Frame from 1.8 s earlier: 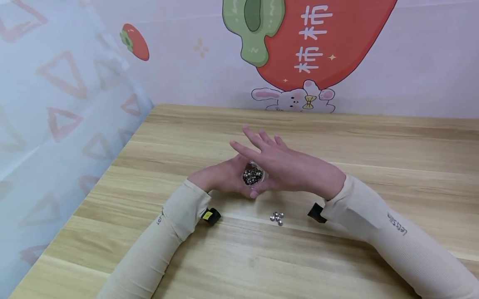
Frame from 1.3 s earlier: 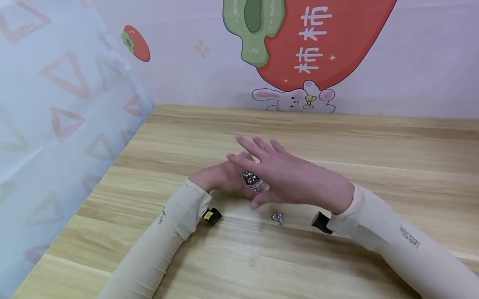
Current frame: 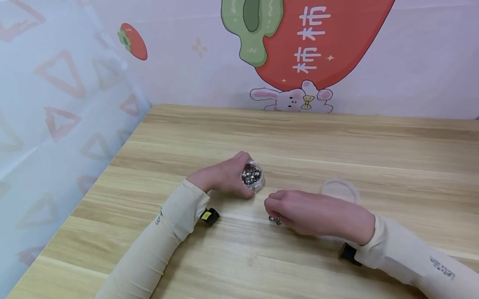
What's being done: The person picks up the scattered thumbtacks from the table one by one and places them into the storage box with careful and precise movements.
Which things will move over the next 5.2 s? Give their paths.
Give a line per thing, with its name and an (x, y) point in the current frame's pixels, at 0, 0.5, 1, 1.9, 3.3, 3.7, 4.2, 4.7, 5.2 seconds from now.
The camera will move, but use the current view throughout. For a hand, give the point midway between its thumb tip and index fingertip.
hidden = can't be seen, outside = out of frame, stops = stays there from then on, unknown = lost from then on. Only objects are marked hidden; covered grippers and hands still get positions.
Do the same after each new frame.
right hand: (275, 220) (274, 220) (265, 197) (243, 168) (240, 184) (261, 214) (262, 218) (272, 224) (276, 228)

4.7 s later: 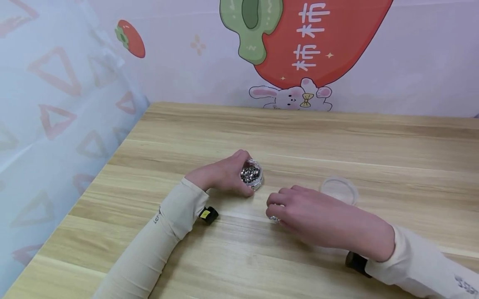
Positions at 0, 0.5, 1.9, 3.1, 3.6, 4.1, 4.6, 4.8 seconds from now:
left hand: (248, 180) (249, 180) (249, 182) (253, 171) (252, 176) (250, 181) stops
right hand: (273, 223) (276, 226) (259, 197) (235, 168) (240, 176) (258, 207) (271, 223) (272, 222)

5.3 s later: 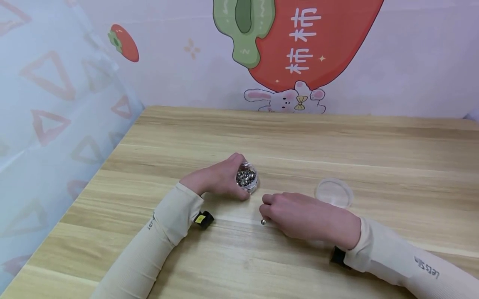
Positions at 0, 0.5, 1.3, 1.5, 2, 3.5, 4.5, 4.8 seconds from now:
right hand: (267, 222) (251, 190) (235, 172) unknown

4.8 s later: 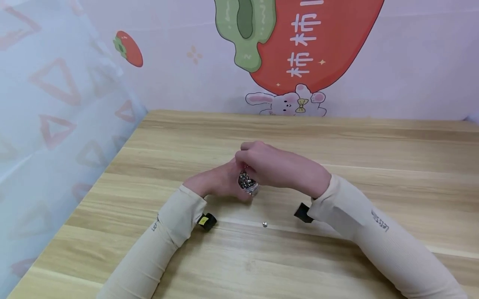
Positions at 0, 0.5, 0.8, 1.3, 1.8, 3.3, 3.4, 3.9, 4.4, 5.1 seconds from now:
small clear round storage box: (249, 182) (249, 182) (249, 182) (249, 182) (249, 182) (249, 182) (249, 182) (249, 182) (249, 182) (307, 199)
left hand: (249, 184) (248, 181) (248, 179) (248, 183) (246, 185) (246, 185) (246, 185) (250, 183) (249, 184) (300, 203)
right hand: (241, 172) (235, 168) (234, 169) (240, 193) (255, 222) (256, 209) (250, 196) (235, 172) unknown

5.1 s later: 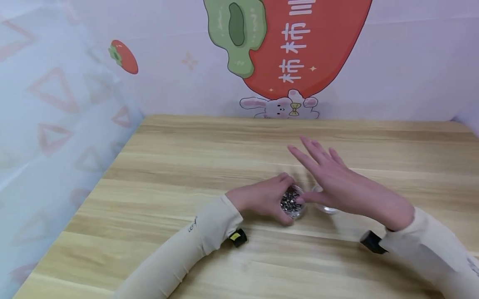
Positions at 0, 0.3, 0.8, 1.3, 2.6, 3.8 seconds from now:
clear round plastic lid: (326, 200) (326, 200) (327, 197) (324, 195) (297, 196) (297, 195)
right hand: (290, 175) (312, 181) (315, 199) (311, 195) (288, 200) (301, 206)

